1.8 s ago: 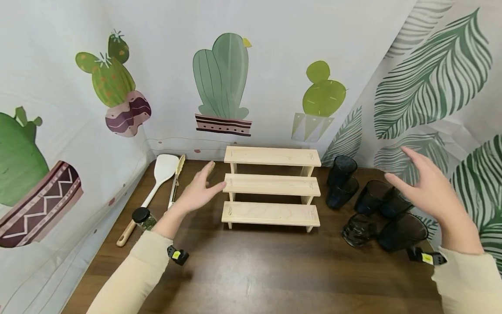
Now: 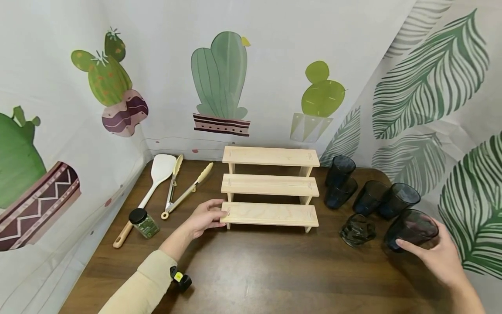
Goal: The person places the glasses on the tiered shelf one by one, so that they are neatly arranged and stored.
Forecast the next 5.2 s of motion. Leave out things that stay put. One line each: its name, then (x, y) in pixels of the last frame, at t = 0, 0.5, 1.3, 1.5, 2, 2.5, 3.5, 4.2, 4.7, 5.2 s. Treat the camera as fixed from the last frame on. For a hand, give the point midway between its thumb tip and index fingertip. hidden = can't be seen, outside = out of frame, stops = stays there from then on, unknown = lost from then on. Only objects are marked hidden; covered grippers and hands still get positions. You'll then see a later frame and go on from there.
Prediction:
tall smoky blue glass: (410, 231) (428, 200) (354, 157) (336, 152) (295, 143) (264, 137) (249, 137) stops
right hand: (413, 227) (431, 195) (355, 151) (337, 147) (296, 138) (265, 132) (253, 130) (311, 125) (380, 149) (384, 174)

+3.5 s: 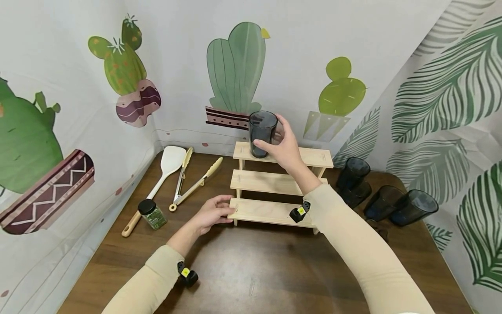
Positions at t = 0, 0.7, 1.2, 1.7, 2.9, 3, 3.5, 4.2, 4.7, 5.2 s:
tall smoky blue glass: (383, 203) (383, 203) (383, 203) (383, 203) (383, 203) (383, 203) (383, 203) (383, 200) (383, 201) (390, 194)
right hand: (266, 127) (329, 124) (402, 153) (403, 179) (397, 187) (397, 187) (393, 187) (387, 198) (386, 198) (395, 191)

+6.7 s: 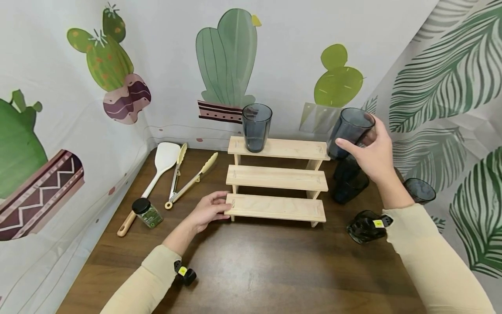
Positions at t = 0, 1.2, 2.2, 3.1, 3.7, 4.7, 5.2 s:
tall smoky blue glass: (350, 133) (313, 130) stops
short faceted gray glass: (364, 227) (364, 227) (364, 227) (364, 227) (369, 227) (362, 217) (351, 208)
right hand: (354, 126) (316, 122) (369, 148) (370, 218) (367, 227) (363, 216) (351, 206)

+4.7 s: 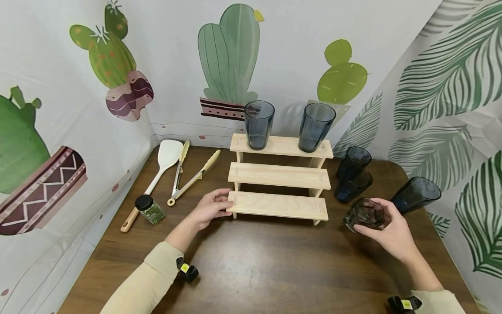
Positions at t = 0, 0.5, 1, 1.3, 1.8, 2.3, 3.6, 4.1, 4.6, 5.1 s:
short faceted gray glass: (365, 215) (353, 206) (334, 193) (318, 186) (292, 174) (267, 167) (258, 167) stops
right hand: (365, 214) (354, 205) (333, 192) (318, 182) (292, 173) (268, 166) (261, 163) (288, 163) (345, 160) (363, 172)

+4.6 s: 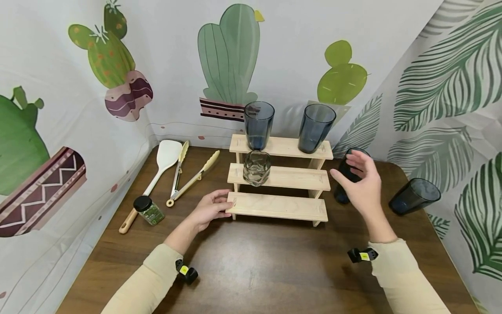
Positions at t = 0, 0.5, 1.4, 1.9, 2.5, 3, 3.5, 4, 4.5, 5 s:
tall smoky blue glass: (343, 194) (343, 194) (354, 188) (355, 187) (361, 172) (342, 164) (323, 163) (315, 163) stops
right hand: (344, 161) (363, 173) (356, 183) (357, 183) (362, 168) (345, 159) (324, 158) (316, 158) (322, 156) (369, 150)

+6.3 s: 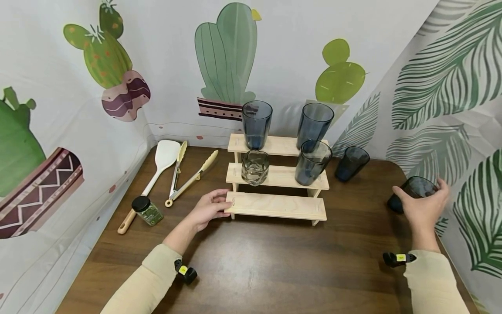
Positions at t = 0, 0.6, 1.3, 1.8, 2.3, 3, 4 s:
tall smoky blue glass: (412, 193) (413, 194) (401, 190) (375, 194) (336, 200) (276, 198) (254, 192)
right hand: (422, 181) (418, 191) (406, 188) (378, 192) (336, 199) (276, 199) (255, 193)

